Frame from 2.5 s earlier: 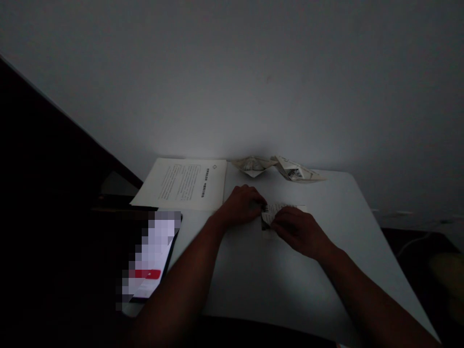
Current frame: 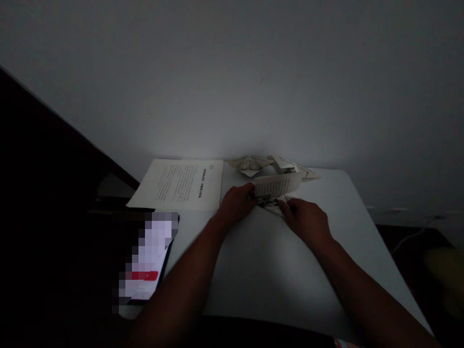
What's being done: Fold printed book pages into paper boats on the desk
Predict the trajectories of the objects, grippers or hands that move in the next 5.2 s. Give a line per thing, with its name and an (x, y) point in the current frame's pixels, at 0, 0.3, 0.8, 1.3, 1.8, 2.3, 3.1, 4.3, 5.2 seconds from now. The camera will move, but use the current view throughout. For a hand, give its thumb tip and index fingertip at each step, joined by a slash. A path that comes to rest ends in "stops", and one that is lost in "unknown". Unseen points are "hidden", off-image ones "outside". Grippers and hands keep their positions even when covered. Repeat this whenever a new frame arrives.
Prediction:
partly folded printed book page: (276, 194) (277, 195) (288, 200) stops
left hand: (257, 202)/(256, 196) (258, 201)/(255, 196) (292, 236)/(290, 215) (293, 235)/(283, 206) (293, 236)/(283, 206) (292, 236)/(280, 206) (293, 236)/(281, 206) (292, 234)/(279, 206) (290, 233)/(278, 205)
right hand: (280, 203)/(288, 214) (282, 204)/(289, 215) (290, 204)/(294, 217) (292, 203)/(294, 215) stops

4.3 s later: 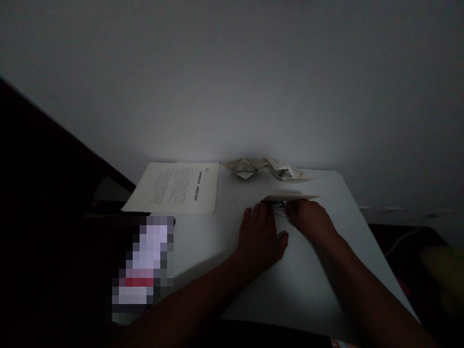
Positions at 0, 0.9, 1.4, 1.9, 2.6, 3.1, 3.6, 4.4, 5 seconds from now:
left hand: (286, 235)/(273, 207) (285, 234)/(273, 207) (285, 234)/(273, 206) (285, 234)/(272, 207) (285, 235)/(274, 209) (284, 236)/(276, 209) (284, 236)/(271, 206) (283, 236)/(271, 206) (268, 218)/(263, 204)
right hand: (289, 205)/(291, 212) (288, 204)/(291, 213) (289, 204)/(292, 213) (289, 204)/(291, 212) (288, 205)/(290, 212) (284, 205)/(290, 212) (278, 213)/(293, 217) (297, 228)/(309, 234) (300, 204)/(302, 207)

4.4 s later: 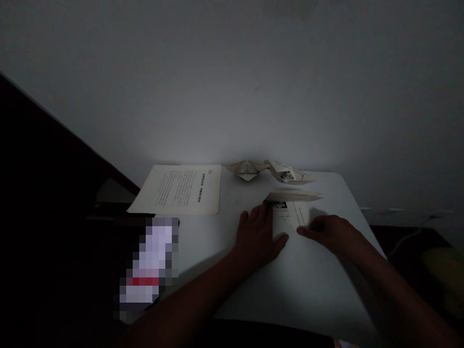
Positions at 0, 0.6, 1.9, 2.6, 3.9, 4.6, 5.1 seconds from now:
partly folded printed book page: (289, 212) (290, 212) (281, 224) (278, 210) (276, 208) (274, 207) (273, 204)
left hand: (285, 237)/(273, 207) (270, 220)/(265, 206) (254, 219)/(260, 217) (254, 221)/(254, 219) (259, 215)/(249, 217) stops
right hand: (299, 229)/(311, 235) (302, 205)/(304, 209) (296, 225)/(286, 217) (293, 226)/(284, 219) (288, 217)/(299, 226) (280, 222)/(277, 212) (267, 226)/(261, 221)

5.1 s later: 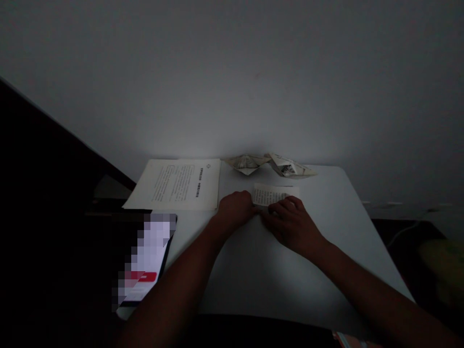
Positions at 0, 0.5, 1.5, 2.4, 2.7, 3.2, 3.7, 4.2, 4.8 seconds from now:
left hand: (259, 211)/(249, 210) (259, 212)/(249, 208) (257, 210)/(246, 212) (258, 203)/(250, 180) (251, 194)/(246, 177) (260, 198)/(256, 193) (264, 211)/(258, 206) (261, 214)/(258, 195) (257, 212)/(259, 202)
right hand: (267, 222)/(261, 216) (276, 225)/(271, 219) (269, 214)/(278, 221) (269, 217)/(279, 222) (269, 219)/(279, 221) (271, 218)/(279, 222) (270, 219)/(276, 221) (270, 217)/(275, 221) (281, 227)/(276, 224)

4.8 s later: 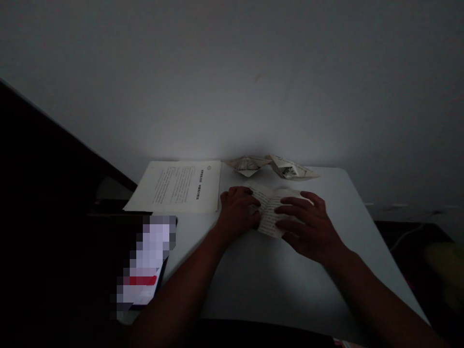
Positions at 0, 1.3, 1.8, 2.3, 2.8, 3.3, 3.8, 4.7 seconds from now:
left hand: (258, 214)/(260, 204) (254, 228)/(255, 205) stops
right hand: (283, 230)/(277, 227) (286, 242)/(280, 243) (286, 244)/(280, 245) (279, 222)/(273, 218) (273, 212)/(270, 210) (273, 208)/(274, 209) (273, 208)/(277, 202) (273, 207)/(277, 206)

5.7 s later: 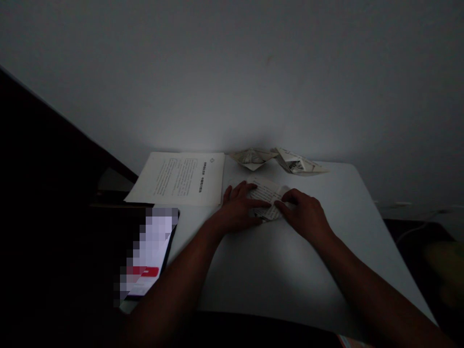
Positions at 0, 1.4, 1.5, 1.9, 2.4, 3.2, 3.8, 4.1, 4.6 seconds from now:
left hand: (260, 224)/(270, 206) (265, 222)/(271, 204) (265, 223)/(270, 204) (264, 223)/(271, 204) (262, 223)/(271, 204) (260, 223)/(272, 203) (260, 223)/(272, 204) (260, 223)/(272, 204) (260, 219)/(265, 196)
right hand: (278, 203)/(283, 202) (268, 235)/(263, 220) (268, 235)/(263, 221) (268, 236)/(262, 225) (274, 234)/(266, 225) (281, 229)/(278, 222) (300, 223)/(300, 219) (308, 219)/(308, 217) (271, 247)/(266, 221)

